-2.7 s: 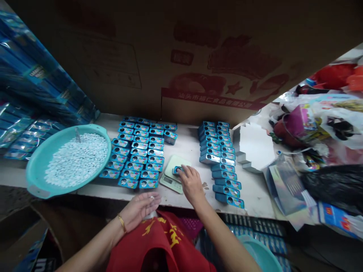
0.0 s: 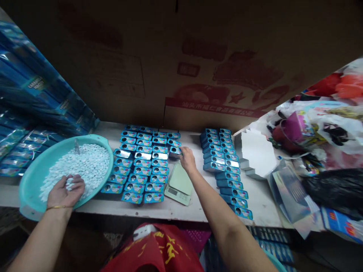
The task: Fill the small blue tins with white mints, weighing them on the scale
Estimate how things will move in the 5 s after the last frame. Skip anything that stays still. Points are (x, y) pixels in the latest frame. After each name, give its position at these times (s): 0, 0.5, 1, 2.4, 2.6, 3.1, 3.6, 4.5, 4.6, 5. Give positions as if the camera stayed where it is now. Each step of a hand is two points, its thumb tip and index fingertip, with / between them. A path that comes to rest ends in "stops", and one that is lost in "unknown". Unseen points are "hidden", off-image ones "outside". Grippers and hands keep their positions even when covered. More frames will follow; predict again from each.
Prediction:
small blue tin: (216, 166) (216, 165) (186, 182) stops
handful of white mints: hidden (136, 198) (155, 212) (160, 226) (160, 226) (157, 228) (156, 225) (164, 227) stops
right hand: (181, 154)/(179, 147) (217, 171)/(215, 167) (194, 186)/(190, 186) (167, 230)/(162, 228) (166, 231)/(162, 228) (162, 231)/(157, 228) (160, 230)/(156, 228) (174, 226)/(170, 223) (185, 215)/(182, 212) (194, 188)/(191, 183)

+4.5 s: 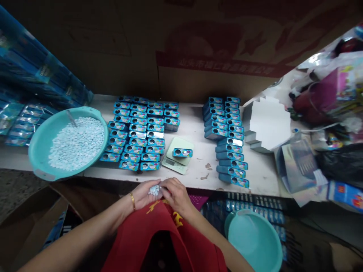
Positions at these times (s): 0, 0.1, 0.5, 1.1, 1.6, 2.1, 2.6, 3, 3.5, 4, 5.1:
small blue tin: (183, 153) (183, 153) (183, 153) (183, 153) (182, 152) (174, 160) (181, 157) (175, 163) (179, 161) (184, 153) (183, 153)
handful of white mints: (155, 190) (157, 189) (157, 189) (157, 191) (151, 173) (163, 163) (161, 162) (162, 164) (166, 166) (151, 173) (161, 189)
left hand: (160, 181)/(162, 183) (163, 180)/(166, 183) (162, 180)/(166, 183) (163, 181)/(164, 184) (155, 165)/(158, 167) (166, 152)/(168, 155) (165, 153)/(168, 155) (165, 153)/(167, 156) (171, 159)/(172, 157) (155, 166)/(158, 164) (164, 190)/(169, 183)
right hand: (164, 190)/(160, 187) (175, 181)/(171, 178) (185, 157)/(183, 153) (161, 195)/(155, 192) (185, 157)/(185, 148) (183, 165)/(176, 155) (188, 163)/(186, 153) (186, 168)/(177, 158) (189, 167)/(184, 157) (188, 159)/(193, 149) (166, 192)/(161, 183)

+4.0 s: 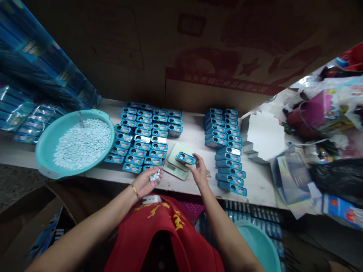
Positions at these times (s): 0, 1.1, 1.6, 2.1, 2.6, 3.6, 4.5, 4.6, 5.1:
small blue tin: (187, 159) (186, 158) (184, 157) (174, 137) stops
small blue tin: (217, 142) (217, 142) (217, 142) (217, 142) (217, 142) (198, 166) (203, 168) stops
pale green digital scale: (179, 161) (179, 161) (179, 161) (179, 161) (186, 164) (199, 171) stops
handful of white mints: (154, 176) (163, 192) (158, 192) (151, 190) (161, 188) (168, 188) (166, 195) (166, 194) (171, 191)
left hand: (159, 169)/(161, 168) (167, 193)/(171, 186) (163, 188)/(167, 185) (156, 184)/(159, 182) (166, 183)/(169, 181) (173, 184)/(174, 180) (173, 192)/(178, 188) (173, 191)/(177, 188) (175, 188)/(178, 186)
right hand: (190, 164)/(195, 155) (168, 194)/(165, 186) (187, 161)/(188, 153) (178, 139)/(176, 131) (176, 171)/(173, 164) (205, 170)/(199, 168) (173, 195)/(171, 190) (174, 195)/(172, 190) (194, 192)/(190, 185)

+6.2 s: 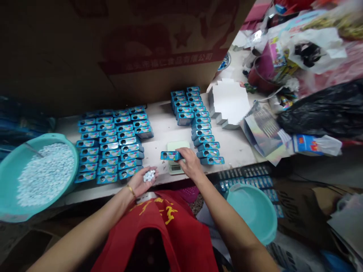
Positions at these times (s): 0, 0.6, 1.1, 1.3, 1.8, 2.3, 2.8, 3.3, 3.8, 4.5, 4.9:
small blue tin: (171, 156) (163, 162) (177, 153) (178, 152) (178, 152) (178, 152) (177, 153) (162, 161) (178, 151) stops
handful of white mints: (149, 176) (153, 166) (148, 177) (155, 185) (155, 195) (153, 194) (149, 178) (150, 166) (146, 171) (135, 180) (132, 181)
left hand: (151, 168)/(155, 168) (155, 156)/(156, 158) (152, 172)/(155, 167) (158, 181)/(162, 176) (162, 191)/(162, 193) (162, 190)/(161, 191) (153, 169)/(156, 171) (153, 155)/(155, 157) (151, 162)/(153, 161) (140, 172)/(142, 171) (136, 173)/(139, 172)
right hand: (179, 160)/(175, 151) (174, 165)/(167, 155) (186, 159)/(188, 149) (175, 180)/(170, 173) (161, 194)/(159, 190) (160, 191)/(159, 190) (183, 160)/(188, 148) (172, 165)/(168, 155) (180, 155)/(183, 147) (190, 156)/(196, 144) (180, 159)/(183, 143)

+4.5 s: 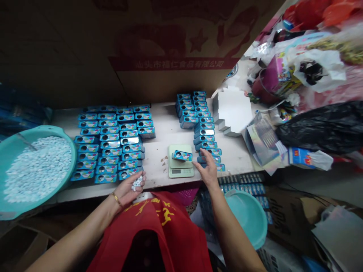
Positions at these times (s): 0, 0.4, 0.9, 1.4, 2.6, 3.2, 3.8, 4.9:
small blue tin: (183, 156) (182, 156) (147, 138) stops
small blue tin: (189, 121) (189, 121) (189, 121) (186, 125) (181, 154) stops
handful of white mints: (137, 183) (134, 184) (122, 187) (124, 187) (142, 184) (152, 181) (166, 161) (120, 190)
left hand: (142, 174)/(145, 173) (138, 175)/(141, 174) (126, 176)/(130, 175) (130, 176)/(133, 176) (144, 176)/(148, 174) (157, 172)/(159, 172) (168, 155)/(171, 154) (124, 182)/(128, 179)
right hand: (195, 162)/(201, 149) (183, 163)/(187, 148) (154, 139)/(150, 131) (189, 126)/(186, 126) (190, 162)/(194, 151) (159, 184)/(154, 173) (179, 156)/(176, 153) (166, 123)/(163, 123)

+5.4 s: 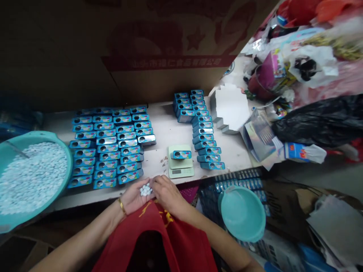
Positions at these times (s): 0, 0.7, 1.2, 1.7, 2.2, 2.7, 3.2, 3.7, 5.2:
small blue tin: (181, 155) (181, 155) (181, 155) (181, 155) (180, 155) (147, 147) stops
small blue tin: (186, 114) (186, 114) (186, 114) (186, 114) (186, 114) (186, 114) (180, 126) (180, 159) (179, 159)
handful of white mints: (146, 190) (160, 174) (154, 193) (150, 200) (144, 197) (123, 198) (124, 201) (143, 193) hidden
left hand: (151, 180)/(153, 180) (163, 167)/(168, 163) (158, 193)/(165, 183) (155, 198)/(162, 189) (149, 192)/(152, 187) (129, 191)/(132, 186) (130, 192)/(132, 188) (147, 185)/(151, 182) unknown
right hand: (154, 191)/(149, 188) (172, 169)/(167, 166) (162, 194)/(157, 189) (158, 200)/(156, 199) (183, 159)/(181, 149) (163, 139)/(161, 133) (184, 128)/(181, 127) (157, 189)/(152, 183) (183, 165)/(186, 153)

